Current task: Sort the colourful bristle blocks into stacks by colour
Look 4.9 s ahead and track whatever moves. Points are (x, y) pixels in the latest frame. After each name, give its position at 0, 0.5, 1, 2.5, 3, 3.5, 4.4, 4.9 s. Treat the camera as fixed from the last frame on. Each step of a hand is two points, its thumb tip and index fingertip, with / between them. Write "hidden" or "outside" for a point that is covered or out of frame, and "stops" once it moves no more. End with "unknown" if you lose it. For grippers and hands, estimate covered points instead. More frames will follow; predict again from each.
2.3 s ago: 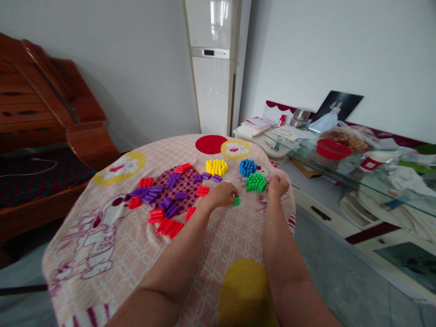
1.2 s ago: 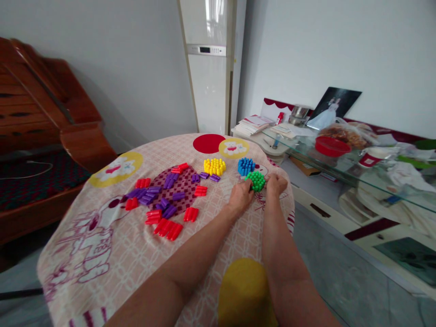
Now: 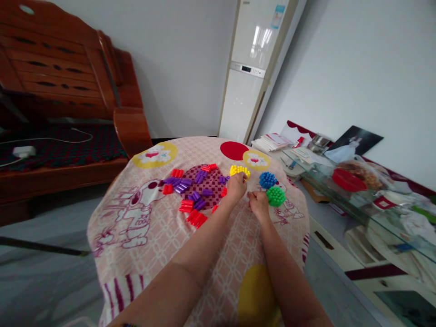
red bristle block: (194, 217) (194, 217) (197, 216) (250, 198) (252, 194) stops
red bristle block: (206, 168) (206, 168) (206, 168) (206, 168) (212, 168) (243, 192) (249, 194) (250, 195)
left hand: (243, 183)/(247, 179) (209, 193)/(215, 190) (197, 220)/(202, 213) (223, 176)/(225, 168) (225, 167)/(221, 161) (240, 191)/(244, 191) (249, 199)/(250, 195) (245, 197)/(248, 187)
right hand: (249, 193)/(249, 202) (251, 195)/(251, 203) (251, 196)/(251, 203) (252, 193)/(249, 192) (248, 196)/(247, 194) (251, 196)/(251, 192) (253, 196)/(252, 190) (255, 198)/(255, 188)

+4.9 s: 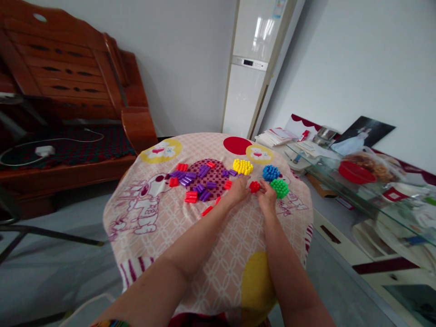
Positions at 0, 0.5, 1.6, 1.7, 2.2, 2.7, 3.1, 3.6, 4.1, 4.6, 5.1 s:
red bristle block: (191, 197) (191, 196) (247, 185) (247, 185) (249, 186) (249, 187) (249, 187) (249, 187) hidden hidden hidden
red bristle block: (218, 201) (218, 201) (218, 201) (218, 201) (218, 201) (218, 201) (221, 203) (241, 186) (249, 190) (246, 188) (241, 185)
left hand: (247, 189)/(251, 179) (189, 196)/(189, 193) (246, 189)/(249, 182) (247, 191)/(249, 181) (245, 189)/(248, 178) (225, 186)/(224, 185) (222, 205)/(229, 196) (244, 189)/(244, 190) (248, 194)/(247, 186) (243, 193)/(243, 195) (228, 180)/(229, 180)

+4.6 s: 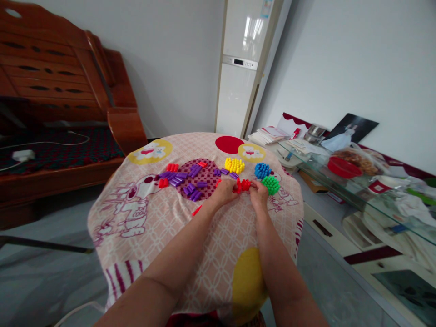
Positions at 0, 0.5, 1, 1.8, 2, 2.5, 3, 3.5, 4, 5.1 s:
red bristle block: (219, 182) (223, 182) (225, 179) (219, 180) (219, 180) (223, 183) (220, 182) (234, 183) (235, 183) (228, 188)
left hand: (235, 192)/(235, 194) (219, 180)/(221, 180) (229, 181)/(229, 177) (238, 189)/(239, 185) (236, 188)/(239, 183) (220, 179)/(223, 178) (219, 180)/(220, 173) (233, 186)/(235, 178) (233, 189)/(237, 181) (225, 191)/(223, 192)

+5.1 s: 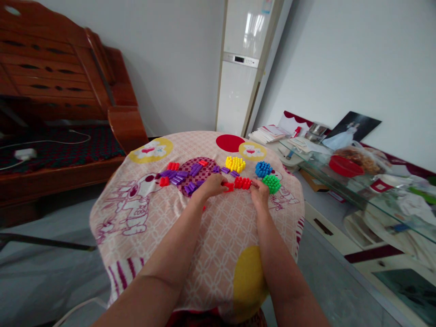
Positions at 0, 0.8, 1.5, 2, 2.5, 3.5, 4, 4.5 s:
red bristle block: (229, 186) (238, 187) (239, 187) hidden hidden hidden hidden hidden
red bristle block: (174, 166) (174, 166) (174, 166) (181, 166) (230, 173) (239, 172) (241, 178) hidden
left hand: (226, 189)/(224, 191) (235, 191)/(236, 190) (206, 170)/(205, 165) (181, 169)/(182, 166) (226, 173)/(231, 169) (235, 171)/(240, 169) (236, 171)/(242, 172) (206, 165)/(210, 165)

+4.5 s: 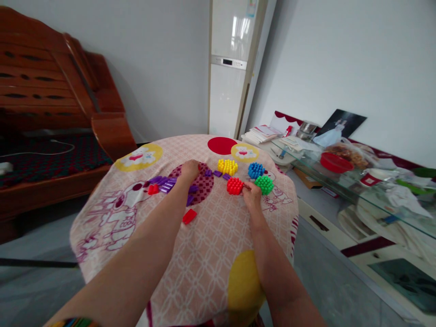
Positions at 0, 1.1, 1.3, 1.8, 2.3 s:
red bristle block: (198, 168) (224, 182) (224, 182) hidden hidden
left hand: (198, 169)/(202, 169) (224, 188)/(227, 184) (225, 188)/(229, 183) (170, 179)/(169, 176) (161, 191)/(156, 190)

